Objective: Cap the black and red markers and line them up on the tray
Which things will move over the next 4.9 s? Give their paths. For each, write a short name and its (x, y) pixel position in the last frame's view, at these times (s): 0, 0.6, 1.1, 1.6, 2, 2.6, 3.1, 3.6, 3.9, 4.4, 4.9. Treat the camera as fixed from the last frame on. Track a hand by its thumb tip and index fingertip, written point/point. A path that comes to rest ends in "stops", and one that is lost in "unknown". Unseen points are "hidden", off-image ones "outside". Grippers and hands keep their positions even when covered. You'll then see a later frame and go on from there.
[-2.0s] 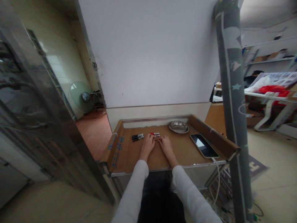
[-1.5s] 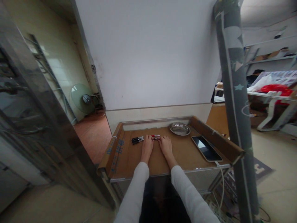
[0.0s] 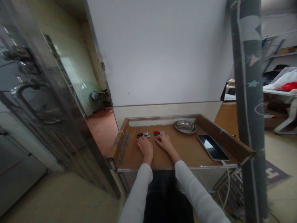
black marker: (144, 138) (154, 139) (161, 137) (160, 135) (161, 137) (159, 135) (157, 135) (159, 137) (158, 138) (161, 139) (159, 136)
left hand: (145, 140)/(145, 138) (154, 140)/(155, 140) (162, 139)/(165, 138) (157, 136)/(158, 131) (160, 137)/(162, 136) (152, 134)/(153, 130) (151, 134)/(153, 130) (156, 140)/(159, 138) (155, 138)/(158, 137) (158, 140)/(159, 140) (157, 137)/(158, 137)
right hand: (156, 139)/(156, 139) (167, 135)/(164, 134) (166, 135)/(164, 136) (163, 136)/(162, 134) (163, 136)/(161, 135) (164, 135)/(163, 134) (164, 135)/(164, 133) (166, 136)/(166, 136) (161, 139)/(160, 139) (166, 141)/(167, 141) (165, 138)/(163, 137)

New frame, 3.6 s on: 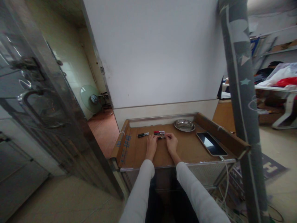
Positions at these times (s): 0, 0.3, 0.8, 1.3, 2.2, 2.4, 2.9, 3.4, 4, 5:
black marker: (143, 136) (143, 136) (143, 136) (143, 136) (143, 136) (145, 138) (157, 142) (161, 138) stops
left hand: (156, 139)/(159, 138) (155, 138)/(158, 137) (158, 140)/(160, 139) (157, 137)/(158, 136) (143, 140)/(143, 137) (144, 140)/(144, 139) (157, 142)/(156, 143) (162, 140)/(163, 139) (161, 138)/(163, 135) (158, 137)/(161, 134)
right hand: (166, 136)/(166, 136) (161, 139)/(160, 138) (166, 140)/(167, 141) (165, 137)/(164, 137) (159, 140)/(158, 140) (160, 138)/(159, 136) (169, 138)/(166, 137) (165, 135)/(164, 137) (166, 138)/(164, 136) (168, 136)/(165, 136)

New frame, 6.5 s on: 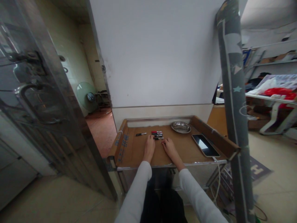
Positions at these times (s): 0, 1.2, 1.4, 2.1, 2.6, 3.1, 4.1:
black marker: (141, 134) (141, 134) (141, 134) (156, 138) (159, 137) (160, 138) (158, 139)
left hand: (153, 140)/(155, 137) (152, 137)/(154, 137) (146, 136)/(147, 133) (150, 137)/(151, 137) (155, 138)/(156, 134) (157, 139)/(159, 137) (155, 142)/(156, 142)
right hand: (163, 143)/(162, 143) (164, 139)/(161, 139) (164, 139)/(162, 139) (168, 136)/(165, 138) (165, 138)/(163, 137) (166, 138)/(163, 137) (162, 142)/(159, 141)

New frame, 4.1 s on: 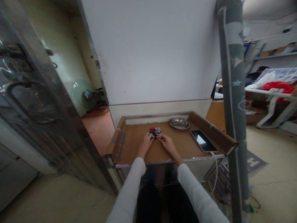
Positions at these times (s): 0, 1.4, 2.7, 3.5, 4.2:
left hand: (153, 139)/(154, 139) (146, 136)/(147, 135) (151, 138)/(153, 137) (155, 137)/(156, 138) (154, 137)/(158, 135)
right hand: (160, 139)/(157, 138) (164, 138)/(162, 133) (163, 138)/(162, 137) (159, 138)/(158, 137) (160, 139)/(157, 137)

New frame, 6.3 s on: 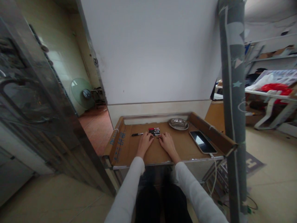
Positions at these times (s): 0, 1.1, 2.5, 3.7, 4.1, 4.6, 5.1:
black marker: (155, 136) (155, 137) (143, 135) (139, 135) stops
left hand: (152, 139)/(153, 137) (154, 138)/(156, 138) (148, 134)/(147, 133) (151, 142)/(151, 143) (156, 142)/(157, 140) (157, 139)/(160, 140) (158, 139)/(159, 137)
right hand: (160, 138)/(160, 138) (158, 139)/(156, 138) (160, 138)/(161, 128) (161, 138)/(161, 138) stops

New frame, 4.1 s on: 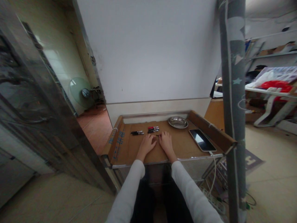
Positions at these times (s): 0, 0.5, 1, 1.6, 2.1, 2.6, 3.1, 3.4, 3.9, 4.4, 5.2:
black marker: (153, 131) (153, 131) (153, 131) (154, 132) (155, 133) (155, 133) (154, 133) (155, 132) (154, 136) (155, 135) (140, 137)
left hand: (155, 141)/(156, 138) (157, 138)/(159, 138) (157, 137)/(158, 136) (154, 135)/(156, 135) (155, 135)/(154, 135) (156, 134)/(154, 135) (155, 134)/(155, 136) (153, 134)/(155, 131) (157, 136)/(156, 137) (155, 135)/(156, 135) (143, 136)/(144, 134)
right hand: (161, 136)/(161, 135) (163, 136)/(163, 136) (162, 136)/(162, 135) (161, 137)/(161, 136) (158, 136)/(157, 136) (161, 135)/(159, 135) (157, 136)/(155, 135) (159, 135)/(158, 134) (164, 135)/(164, 135) (161, 136)/(159, 135) (161, 135)/(159, 131)

